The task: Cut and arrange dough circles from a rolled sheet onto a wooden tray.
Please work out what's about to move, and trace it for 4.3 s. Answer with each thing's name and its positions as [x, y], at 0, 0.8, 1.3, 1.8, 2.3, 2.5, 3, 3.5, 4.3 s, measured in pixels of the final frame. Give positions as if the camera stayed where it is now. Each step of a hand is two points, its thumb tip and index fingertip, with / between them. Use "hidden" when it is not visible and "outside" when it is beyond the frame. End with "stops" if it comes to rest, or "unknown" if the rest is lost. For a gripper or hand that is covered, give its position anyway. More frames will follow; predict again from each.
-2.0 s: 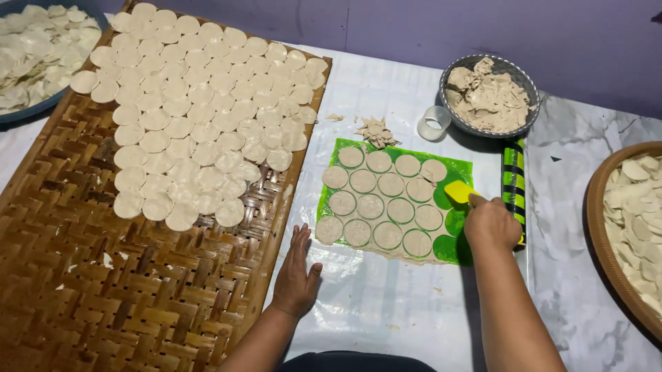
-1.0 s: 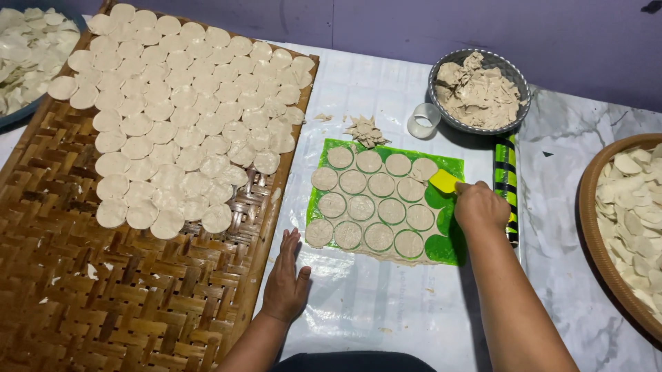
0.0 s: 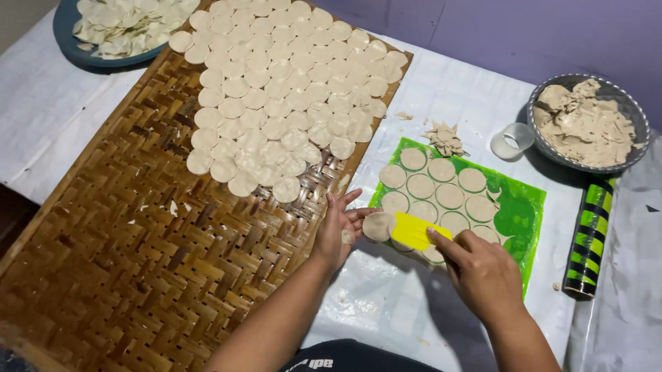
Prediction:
yellow plastic spatula: [416, 232] [409, 252] [409, 261] [500, 266] [508, 268] [528, 254] [515, 227] [530, 207] [481, 145]
beige dough circle: [378, 226] [273, 200] [268, 194] stops
small dough scrap: hidden hidden hidden hidden [511, 234] [516, 231] [506, 213] [515, 193] [456, 129]
left hand: [328, 195]/[361, 190] [244, 202]/[244, 181] [254, 201]/[239, 177] [361, 248]/[350, 209] [369, 249]/[359, 215] stops
right hand: [442, 256]/[428, 233] [434, 276]/[426, 256] [435, 287]/[427, 265] [515, 294]/[515, 278] [525, 291]/[525, 279] [537, 283]/[539, 271] [530, 244]/[530, 234] [539, 224]/[538, 216] [490, 164]/[498, 142]

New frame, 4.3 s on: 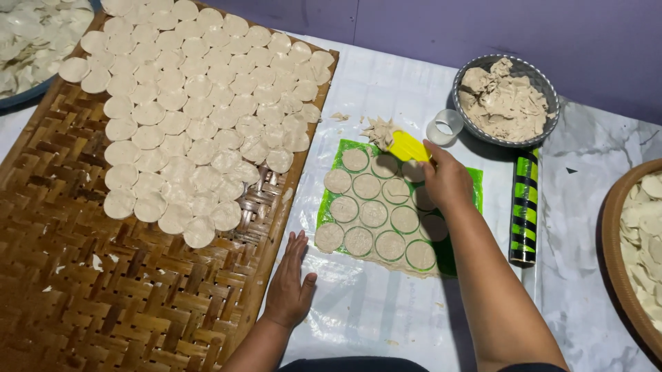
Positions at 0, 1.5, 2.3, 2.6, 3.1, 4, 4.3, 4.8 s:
yellow plastic spatula: [409, 148] [451, 217] [376, 244] [356, 257] [376, 258] [388, 259] [390, 258] [412, 236]
beige dough circle: [423, 197] [423, 197] [344, 240] [326, 248] [172, 229] [106, 195] [106, 193] [91, 195]
left hand: [316, 269]/[304, 236] [312, 274]/[300, 241] [292, 232]/[331, 230] [275, 240]/[303, 225] [141, 240]/[139, 215] [64, 192]/[63, 186] [74, 192]/[58, 185] [138, 203]/[104, 189]
right hand: [420, 165]/[423, 143] [457, 237]/[459, 226] [397, 268]/[389, 249] [374, 283]/[367, 265] [395, 281]/[389, 262] [405, 279]/[403, 262] [408, 281]/[404, 263] [421, 261]/[422, 242]

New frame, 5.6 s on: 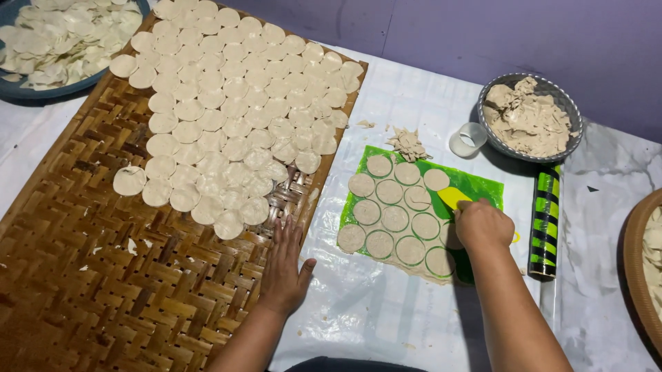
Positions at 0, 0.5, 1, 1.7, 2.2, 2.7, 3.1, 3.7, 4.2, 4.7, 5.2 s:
yellow plastic spatula: [453, 198] [450, 187] [359, 228] [374, 243] [397, 251] [400, 250] [463, 236] [482, 266] [481, 262] [481, 246] [417, 271]
beige dough circle: [437, 180] [433, 177] [328, 225] [166, 193] [155, 161] [150, 161] stops
beige dough circle: [451, 237] [451, 237] [451, 237] [451, 237] [451, 237] [451, 237] [451, 237] [451, 237] [451, 237] [461, 237] [383, 265]
left hand: [315, 258]/[297, 223] [305, 252]/[294, 222] [279, 210]/[320, 209] [128, 201]/[139, 178] [113, 147]/[119, 137] [127, 150]/[107, 140] [241, 201]/[214, 171] [344, 276]/[325, 237] [345, 277]/[326, 239] [344, 278]/[330, 244] [330, 237]/[366, 240]
right hand: [457, 213]/[460, 210] [453, 209]/[456, 197] [381, 251]/[373, 232] [391, 263]/[385, 245] [414, 275]/[410, 258] [418, 275]/[414, 257] [468, 263]/[472, 249] [489, 286]/[490, 277] [489, 284]/[490, 274] [491, 273]/[490, 258] [443, 300]/[434, 277]

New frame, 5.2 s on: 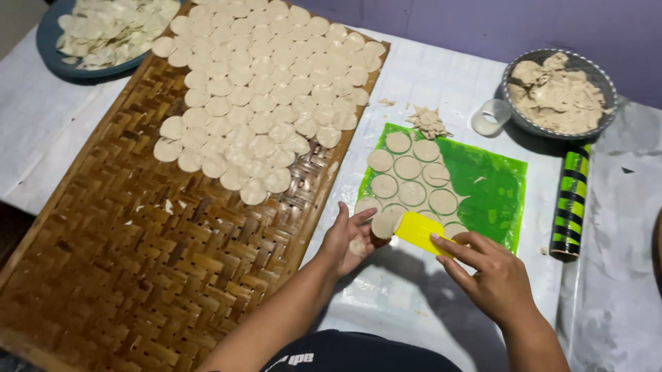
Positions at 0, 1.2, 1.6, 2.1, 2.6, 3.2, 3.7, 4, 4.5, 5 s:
yellow plastic spatula: [419, 230] [392, 244] [394, 245] [392, 246] [493, 247] [501, 267] [463, 268] [433, 267] [418, 250] [424, 246]
beige dough circle: [386, 224] [272, 212] [282, 213] [271, 201] [273, 195] stops
clump of dough trimmings: hidden hidden hidden hidden [456, 255] [456, 255] [446, 256] [416, 260] [405, 240] [410, 235]
left hand: [339, 202]/[375, 209] [254, 208]/[264, 192] [268, 202]/[273, 188] [270, 199]/[264, 180] [295, 216]/[283, 188] [334, 233]/[323, 206] stops
right hand: [443, 259]/[435, 236] [405, 269]/[405, 253] [408, 271]/[405, 252] [408, 273]/[405, 253] [496, 274]/[502, 259] [510, 296]/[514, 279] [471, 294]/[472, 279] [446, 295]/[445, 276] [427, 274]/[427, 258] [435, 275]/[430, 257]

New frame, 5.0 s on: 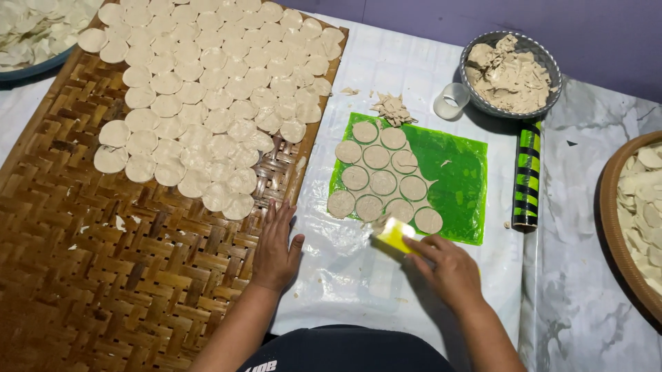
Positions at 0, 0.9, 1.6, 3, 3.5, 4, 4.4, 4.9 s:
yellow plastic spatula: [395, 235] [443, 184] [453, 203] [419, 131] [411, 126] [435, 143] [410, 149] [400, 118]
clump of dough trimmings: [379, 224] [432, 171] [436, 196] [400, 124] hidden hidden hidden hidden
right hand: [408, 261]/[402, 244] [453, 202]/[455, 189] [469, 221]/[460, 208] [428, 145]/[424, 134] [424, 134]/[428, 148] [444, 160]/[448, 141] [424, 163]/[425, 145] [415, 119]/[417, 139]

